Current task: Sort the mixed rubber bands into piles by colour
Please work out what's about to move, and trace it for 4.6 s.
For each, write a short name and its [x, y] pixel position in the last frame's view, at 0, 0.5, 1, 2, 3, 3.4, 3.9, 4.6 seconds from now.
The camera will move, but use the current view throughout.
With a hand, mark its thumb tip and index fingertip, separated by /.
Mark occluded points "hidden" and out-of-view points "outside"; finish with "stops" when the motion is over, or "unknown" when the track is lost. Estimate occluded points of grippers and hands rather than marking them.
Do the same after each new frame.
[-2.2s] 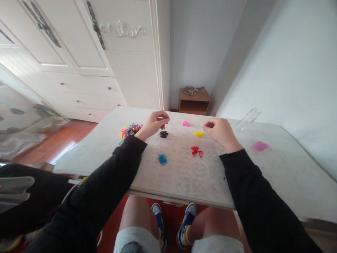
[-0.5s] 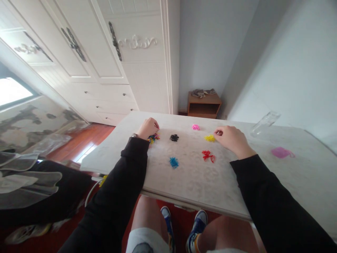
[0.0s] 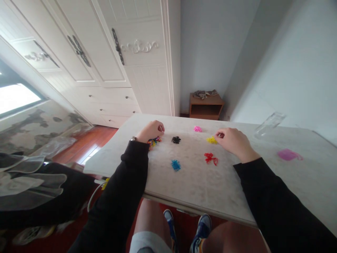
left hand: [162, 134]/[163, 133] [162, 132]/[164, 130] [160, 133]/[164, 131] [158, 134]/[161, 129] [159, 129]/[161, 124] [160, 129]/[162, 125] [168, 129]/[169, 125] [163, 129]/[163, 125]

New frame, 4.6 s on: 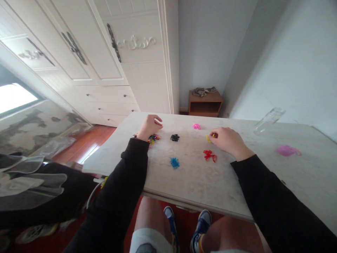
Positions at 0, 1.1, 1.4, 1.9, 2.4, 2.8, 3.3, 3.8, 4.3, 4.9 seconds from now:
pink rubber band: hidden [188, 128] [192, 129] [193, 130] [193, 131] [192, 125] [206, 122] [208, 126] [202, 122] [194, 121]
left hand: [162, 127]/[162, 123] [191, 128]/[187, 124] [191, 131]/[193, 126] [193, 132]/[192, 132] [190, 131]/[189, 133] [181, 126]/[182, 128] [183, 125]/[183, 126] stops
right hand: [210, 136]/[210, 138] [195, 131]/[193, 133] [196, 130]/[194, 131] [194, 131]/[194, 132] [195, 132]/[195, 135] [203, 126]/[203, 129] [208, 123]/[207, 126] [210, 126]/[209, 128] [204, 123]/[202, 124] [197, 122]/[194, 122]

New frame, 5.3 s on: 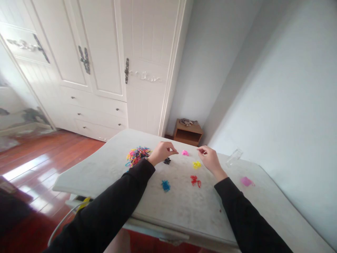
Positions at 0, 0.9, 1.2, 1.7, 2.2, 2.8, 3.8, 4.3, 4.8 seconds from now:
pink rubber band: [197, 149] [191, 157] [191, 157] [191, 157] [191, 157] [193, 156] hidden hidden hidden
red rubber band: [199, 183] [199, 183] [199, 183] [199, 183] [199, 183] [199, 183] [199, 183] [200, 182] [199, 167]
left hand: [181, 152]/[176, 153] [192, 160]/[190, 159] [190, 158]/[189, 159] [190, 158]/[190, 159] [189, 158]/[188, 160] [186, 155]/[185, 158] [185, 156]/[184, 158] [185, 156]/[184, 158] [181, 149]/[178, 153]
right hand: [199, 151]/[196, 152] [193, 158]/[191, 159] [193, 158]/[193, 160] [193, 159]/[193, 160] [194, 158]/[193, 162] [197, 156]/[197, 160] [204, 185]/[194, 174] [199, 186]/[196, 184] [199, 168]/[199, 169]

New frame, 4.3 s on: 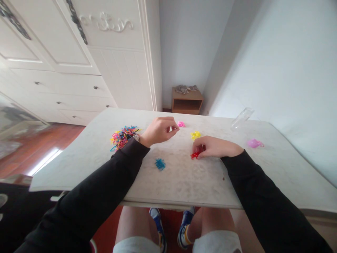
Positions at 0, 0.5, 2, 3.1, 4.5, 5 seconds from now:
red rubber band: [199, 154] [196, 138] [215, 133] [212, 134] [212, 134] [206, 132]
left hand: [177, 129]/[177, 132] [171, 122]/[169, 126] [116, 147]/[120, 143] [116, 142]/[116, 141] [118, 141]/[114, 142] [178, 120]/[172, 119]
right hand: [197, 158]/[194, 156] [197, 139]/[197, 140] [210, 131]/[210, 133] [207, 132]/[208, 135] [206, 133]/[207, 136] [204, 130]/[205, 136]

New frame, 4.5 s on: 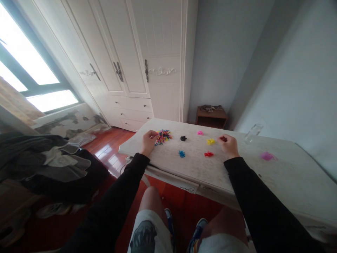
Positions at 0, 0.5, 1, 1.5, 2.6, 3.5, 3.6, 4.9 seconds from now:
red rubber band: [221, 138] [216, 137] [204, 133] [203, 135] [204, 140] [206, 151] stops
left hand: [159, 135]/[157, 135] [196, 127]/[192, 126] [204, 135]/[201, 133] [205, 137]/[201, 135] [203, 140]/[202, 141] [204, 151]/[204, 150] stops
right hand: [217, 138]/[218, 141] [215, 136]/[216, 141] [204, 136]/[204, 135] [203, 136]/[203, 137] [212, 140]/[211, 141] stops

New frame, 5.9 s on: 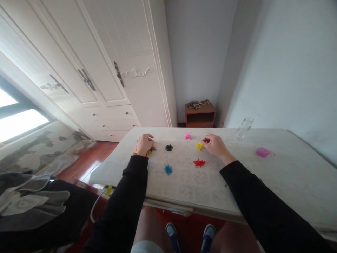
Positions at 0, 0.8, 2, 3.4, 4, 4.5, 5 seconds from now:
blue rubber band: hidden [159, 137] [189, 138] [190, 140] [187, 141] [185, 148] [172, 163]
left hand: [152, 142]/[154, 139] [161, 134]/[157, 133] [190, 138]/[186, 137] [189, 141]/[189, 141] [182, 137]/[182, 139] [182, 134]/[181, 135] [182, 135]/[183, 135]
right hand: [203, 142]/[202, 144] [202, 142]/[201, 144] [189, 142]/[190, 142] [193, 141]/[195, 146] [192, 144]/[194, 149] [188, 148]/[189, 154] [175, 164]/[179, 167]

